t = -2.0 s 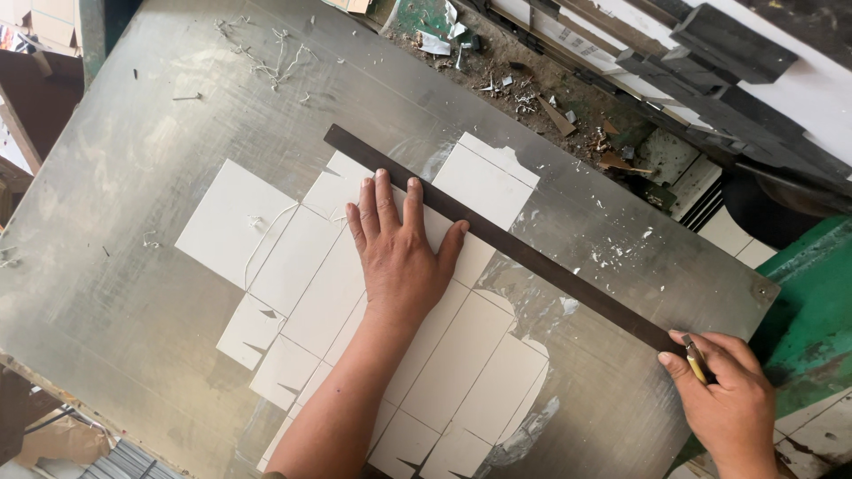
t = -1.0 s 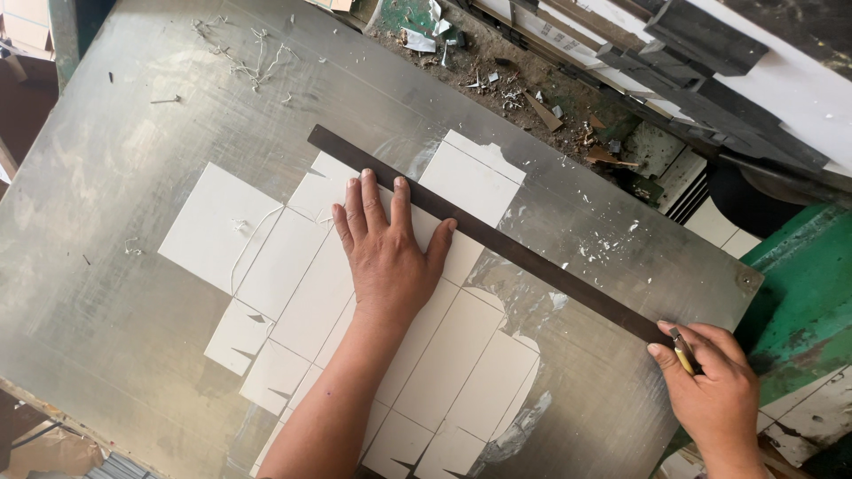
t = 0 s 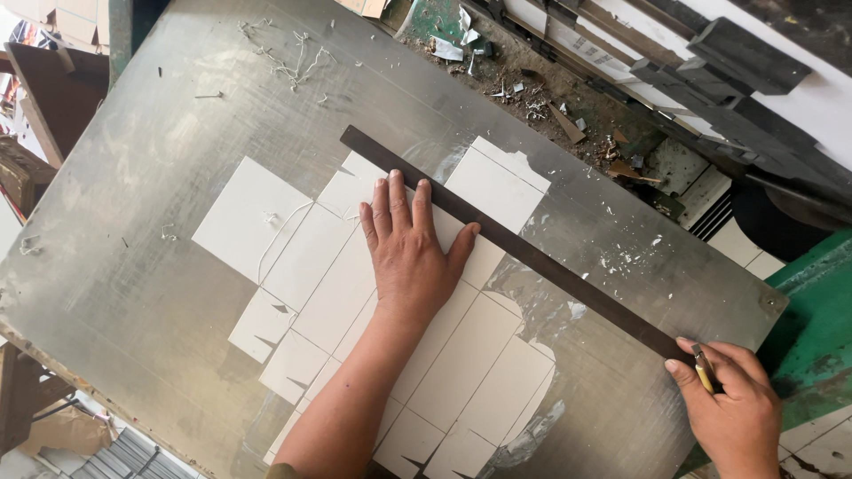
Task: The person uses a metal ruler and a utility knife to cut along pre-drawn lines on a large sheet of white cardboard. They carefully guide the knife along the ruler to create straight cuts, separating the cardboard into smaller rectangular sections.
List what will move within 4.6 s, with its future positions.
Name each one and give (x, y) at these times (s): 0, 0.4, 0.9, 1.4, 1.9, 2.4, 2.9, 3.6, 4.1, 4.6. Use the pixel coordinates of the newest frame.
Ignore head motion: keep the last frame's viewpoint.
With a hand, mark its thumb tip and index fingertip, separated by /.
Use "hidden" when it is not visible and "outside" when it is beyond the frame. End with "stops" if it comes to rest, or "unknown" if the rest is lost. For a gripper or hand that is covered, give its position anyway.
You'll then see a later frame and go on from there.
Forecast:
yellow utility knife: (704, 370) (702, 368) (697, 368) (690, 360) (684, 347) (687, 346) (686, 351) stops
left hand: (476, 224)/(423, 185) (478, 225)/(425, 184) (498, 240)/(421, 187) (496, 230)/(422, 184) stops
right hand: (675, 362)/(687, 341) (674, 363)/(686, 340) (667, 362)/(680, 337) (662, 353)/(676, 330) (660, 350)/(669, 327) (660, 346)/(670, 325) (659, 351)/(669, 328) stops

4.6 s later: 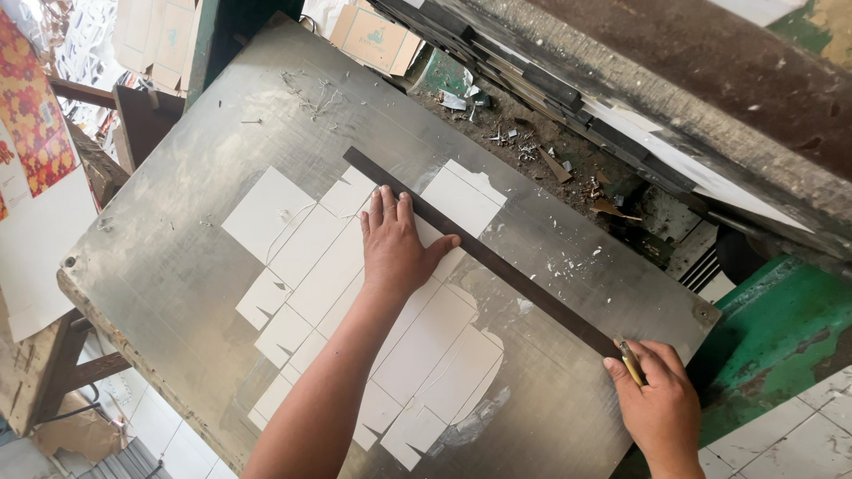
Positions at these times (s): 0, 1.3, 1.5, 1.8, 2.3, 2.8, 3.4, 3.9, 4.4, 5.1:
long dark metal ruler: (493, 262) (485, 256) (480, 250) (478, 250) (473, 244) stops
yellow utility knife: (631, 365) (547, 256) (477, 210) (466, 200) (446, 206) (441, 209) (496, 251) (462, 220) (440, 209) (447, 216)
right hand: (610, 363)/(623, 341) (550, 280)/(548, 230) (494, 231)/(469, 190) (486, 215)/(457, 181) (466, 222)/(440, 188) (468, 228)/(439, 195) (530, 275)/(499, 240) (487, 239)/(458, 201) (467, 226)/(435, 191) (480, 238)/(444, 202)

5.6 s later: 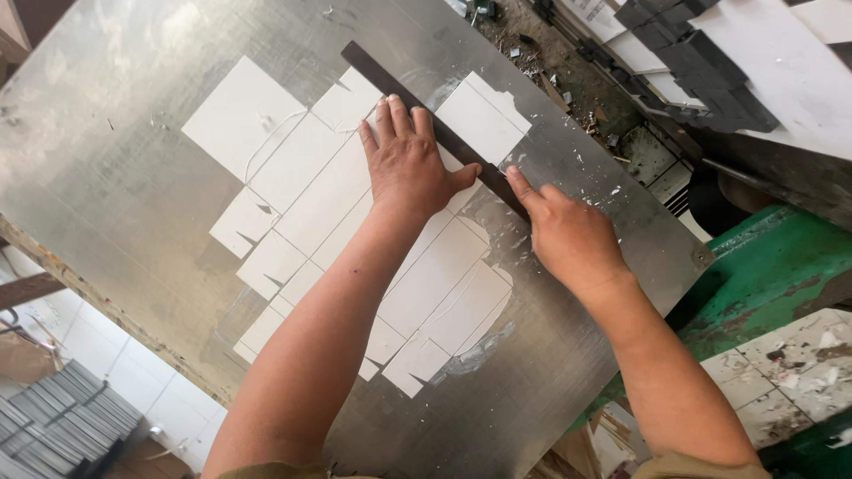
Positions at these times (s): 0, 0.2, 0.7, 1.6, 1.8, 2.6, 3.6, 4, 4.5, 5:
yellow utility knife: (515, 186) (537, 207) (471, 133) (501, 173) (552, 216) (458, 131) (537, 202) (454, 128) (454, 132) (544, 212)
right hand: (543, 215)/(512, 170) (564, 236)/(533, 192) (502, 167)/(472, 119) (549, 203)/(500, 156) (587, 243)/(547, 199) (487, 161)/(454, 117) (558, 226)/(532, 182) (485, 160)/(455, 115) (489, 158)/(451, 116) (586, 237)/(546, 197)

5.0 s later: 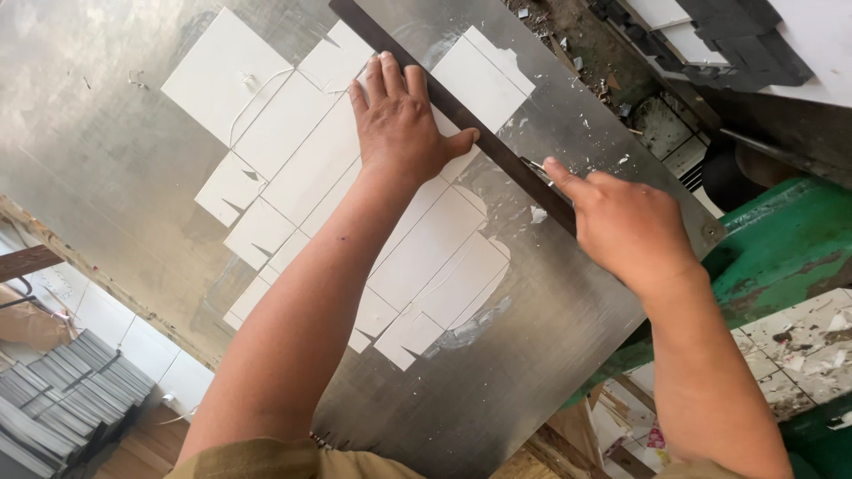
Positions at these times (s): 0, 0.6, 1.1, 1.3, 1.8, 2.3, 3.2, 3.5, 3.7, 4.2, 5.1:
long dark metal ruler: (483, 138) (487, 140) (484, 141) (483, 139) (491, 147) (494, 152) (491, 153) (490, 154) (490, 153) (497, 159) (498, 160)
yellow utility knife: (550, 180) (455, 88) (476, 110) (507, 142) (641, 261) (641, 267) (637, 277) stops
right hand: (593, 207)/(552, 164) (486, 126)/(454, 72) (518, 138)/(474, 95) (555, 170)/(505, 125) (611, 291)/(630, 266) (617, 288)/(629, 268) stops

